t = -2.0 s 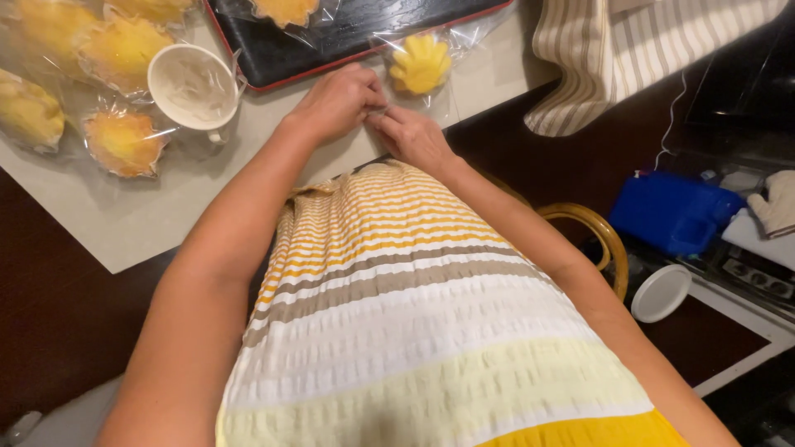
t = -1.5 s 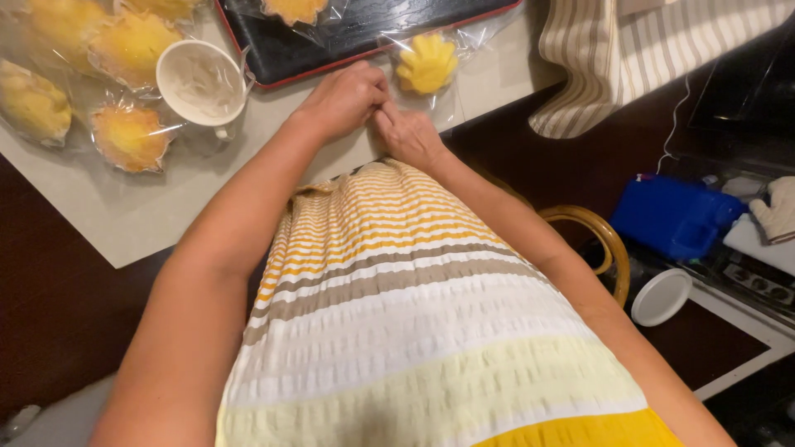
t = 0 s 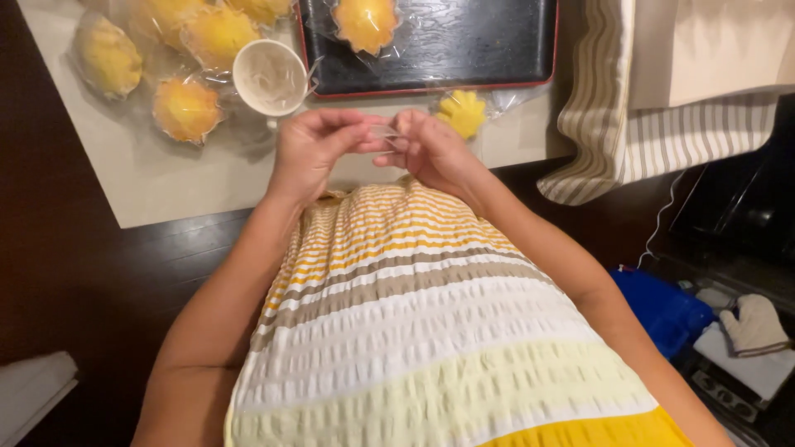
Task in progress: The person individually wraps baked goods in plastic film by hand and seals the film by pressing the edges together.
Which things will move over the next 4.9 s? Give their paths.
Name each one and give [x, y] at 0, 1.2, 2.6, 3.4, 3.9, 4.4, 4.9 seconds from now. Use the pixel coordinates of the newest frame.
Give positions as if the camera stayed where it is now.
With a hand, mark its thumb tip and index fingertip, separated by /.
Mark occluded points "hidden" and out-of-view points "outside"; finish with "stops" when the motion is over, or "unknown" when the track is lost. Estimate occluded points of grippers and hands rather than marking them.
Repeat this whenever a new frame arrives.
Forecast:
yellow fluted cake in clear plastic wrapper: [461, 113] [461, 113] [461, 113] [448, 118] [447, 119] [443, 117] [424, 140]
thin clear plastic strip: [386, 134] [340, 145] hidden hidden hidden hidden hidden
left hand: [363, 130]/[365, 120] [325, 158]/[331, 144] [317, 138]/[331, 131] [399, 152]/[412, 148] [398, 156]/[404, 148] [417, 112]/[415, 115] [391, 140]/[393, 145]
right hand: [406, 119]/[404, 132] [340, 145]/[340, 152] [495, 162]/[492, 155] [470, 173]/[470, 168] [481, 168]/[475, 151] [486, 109]/[478, 117] [459, 109]/[461, 107]

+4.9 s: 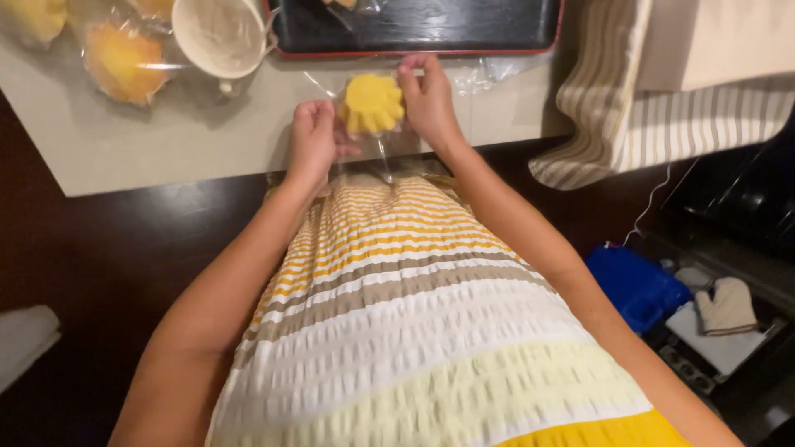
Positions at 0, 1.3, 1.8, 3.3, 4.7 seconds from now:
yellow fluted cake in clear plastic wrapper: [373, 103] [363, 124] [366, 129] [368, 101] [388, 119]
left hand: [327, 102]/[331, 107] [320, 172]/[325, 168] [322, 179]/[322, 171] [337, 141]/[328, 142] [357, 133]/[332, 90]
right hand: [403, 69]/[407, 66] [413, 172]/[412, 167] [417, 166]/[411, 159] [413, 108]/[415, 114] [416, 69]/[417, 85]

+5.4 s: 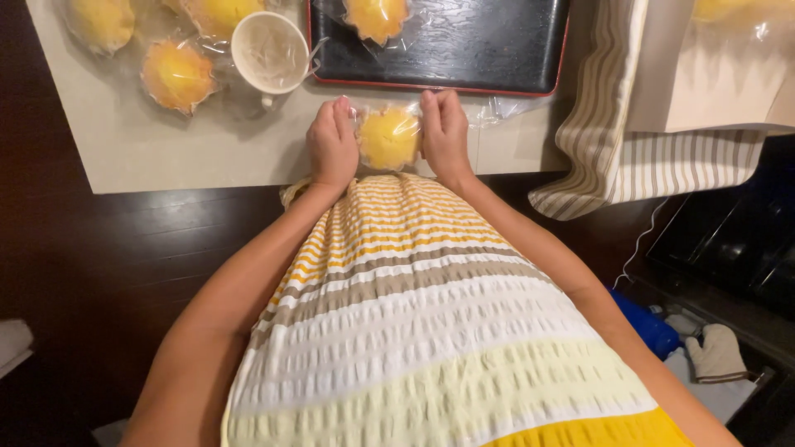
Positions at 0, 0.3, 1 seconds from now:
left hand: [341, 101]/[349, 111] [347, 98]/[351, 127] [388, 136]/[392, 115]
right hand: [428, 95]/[427, 110] [431, 98]/[433, 112] [406, 133]/[415, 123]

